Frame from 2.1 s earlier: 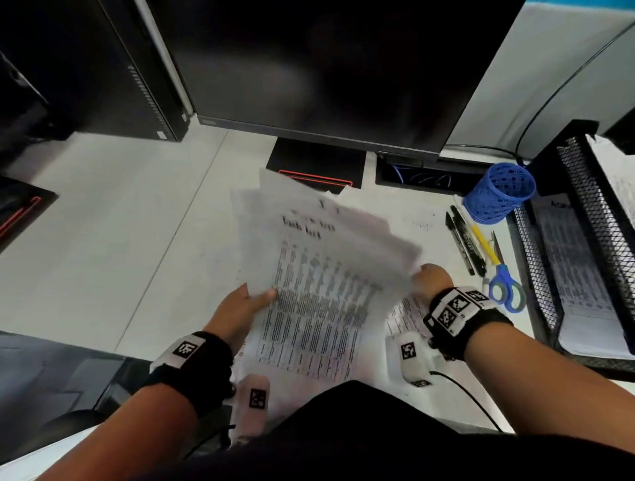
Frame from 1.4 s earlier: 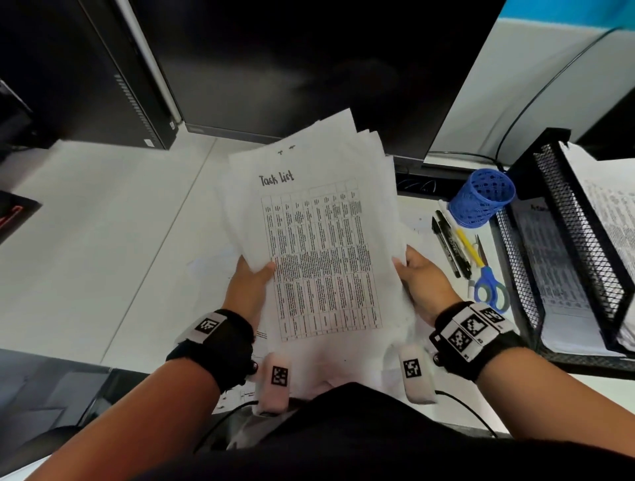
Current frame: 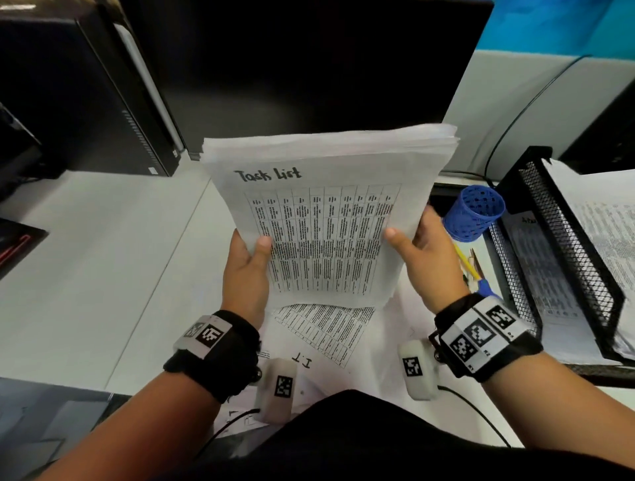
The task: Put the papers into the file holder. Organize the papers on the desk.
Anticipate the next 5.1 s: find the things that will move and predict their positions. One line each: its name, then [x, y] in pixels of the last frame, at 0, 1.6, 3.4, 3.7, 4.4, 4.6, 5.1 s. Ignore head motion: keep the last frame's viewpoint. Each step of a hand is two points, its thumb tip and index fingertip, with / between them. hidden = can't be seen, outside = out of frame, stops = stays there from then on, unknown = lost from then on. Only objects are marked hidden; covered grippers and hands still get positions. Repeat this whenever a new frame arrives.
paper stack headed "Task list": [322, 220] hidden hidden hidden [546, 282] stops
paper stack marked "IT": [327, 329] [327, 329] [327, 329] [327, 329] [327, 329] [332, 300] [329, 299]

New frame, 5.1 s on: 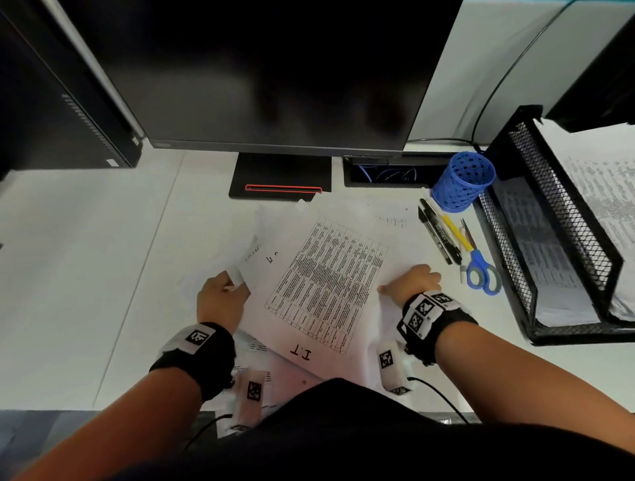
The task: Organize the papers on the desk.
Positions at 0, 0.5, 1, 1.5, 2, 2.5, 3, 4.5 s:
paper stack marked "IT": [322, 288] [322, 295] [352, 297] [359, 291] [342, 279] [309, 303] [313, 356] [314, 363]
left hand: [249, 281]/[244, 288] [243, 302]/[245, 303] [231, 294]/[234, 297] [246, 306]/[249, 287] [285, 307]/[281, 290] [262, 302]/[261, 294] [271, 369]/[275, 353] [263, 388]/[259, 377]
right hand: [380, 285]/[422, 276] [364, 271]/[390, 273] [397, 256]/[402, 256] [410, 255]/[410, 257] [397, 281]/[400, 272] [356, 284]/[353, 277] [357, 285]/[373, 261] [406, 256]/[414, 232]

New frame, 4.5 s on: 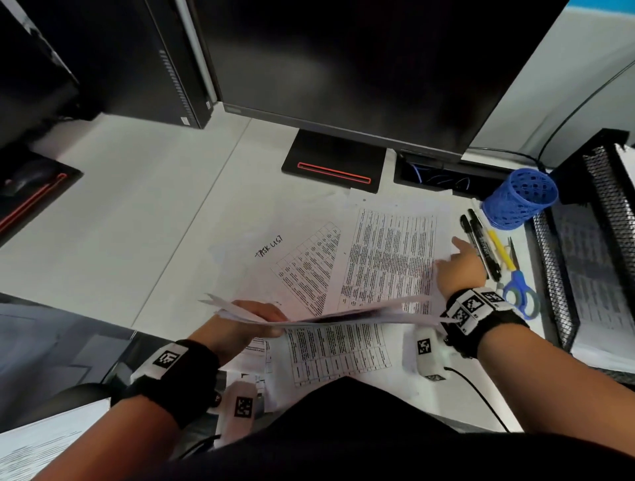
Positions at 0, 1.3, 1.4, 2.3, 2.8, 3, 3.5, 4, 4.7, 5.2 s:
paper stack marked "IT": [335, 332] [332, 348] [332, 344] [344, 323] [342, 328] [344, 328] [353, 329] [344, 321] [333, 303] [324, 329]
left hand: [288, 337]/[284, 330] [245, 352]/[253, 345] [278, 335]/[285, 332] [293, 318]/[293, 308] [292, 320]/[296, 318] [298, 319]/[298, 315] [302, 321]/[306, 317] [294, 308]/[299, 300] [293, 297]/[294, 276] [281, 308]/[282, 307]
right hand: [443, 259]/[457, 238] [382, 259]/[396, 247] [386, 259]/[404, 252] [409, 238]/[409, 232] [369, 283]/[380, 271] [373, 290]/[384, 280] [408, 275]/[428, 272] [442, 243]/[448, 252] [409, 269]/[396, 269] [343, 255]/[334, 210]

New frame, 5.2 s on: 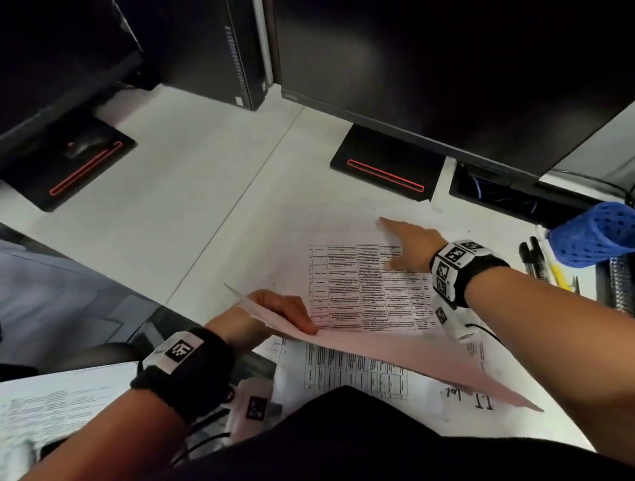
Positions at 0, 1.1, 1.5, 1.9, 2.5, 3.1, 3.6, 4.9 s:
paper stack marked "IT": [362, 357] [380, 310] [385, 317] [397, 302] [460, 161] [433, 208] [416, 205] [419, 201]
left hand: [319, 326]/[320, 323] [341, 259]/[338, 244] [353, 274]/[332, 268] [359, 273]/[334, 269] [359, 188]/[349, 151] [391, 212]/[354, 160] [359, 199]/[341, 161] [358, 222]/[349, 202]
right hand: [383, 267]/[380, 217] [487, 326]/[498, 318] [475, 321]/[472, 320] [482, 283]/[465, 296] [534, 218]/[551, 188] [594, 105]/[626, 63] [521, 137]/[587, 59] [469, 245]/[479, 216]

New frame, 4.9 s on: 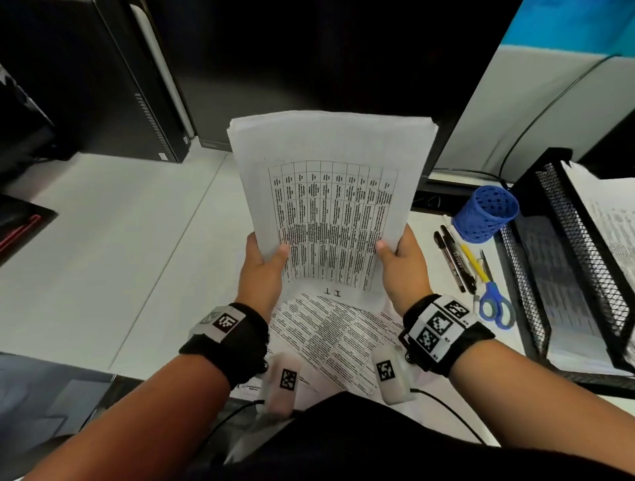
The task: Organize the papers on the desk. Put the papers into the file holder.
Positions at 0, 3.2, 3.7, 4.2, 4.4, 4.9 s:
paper stack marked "IT": [330, 213] hidden hidden [557, 286] stops
paper stack marked "IT Logs": [332, 339] [332, 339] [332, 339] [332, 339] [330, 326] [326, 314]

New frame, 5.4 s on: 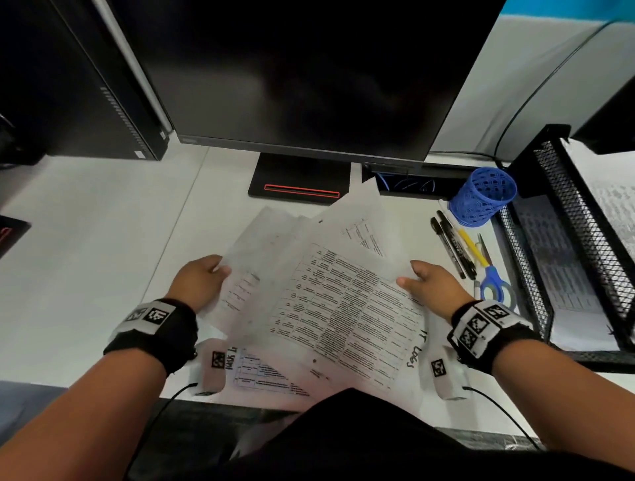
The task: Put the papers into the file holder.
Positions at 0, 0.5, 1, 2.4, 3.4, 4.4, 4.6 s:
paper stack marked "IT Logs": [339, 309] [347, 305] [343, 308] [338, 291] [374, 287] [321, 283] [317, 250]
left hand: [225, 267]/[230, 272] [240, 273]/[239, 267] [245, 315]/[230, 301] [209, 238]/[217, 242] [272, 293]/[274, 287] [277, 308]/[273, 284] [268, 279]/[267, 252]
right hand: [398, 278]/[394, 277] [412, 279]/[410, 277] [400, 292]/[419, 283] [394, 254]/[388, 250] [441, 288]/[447, 289] [384, 294]/[391, 281] [391, 247]/[385, 234]

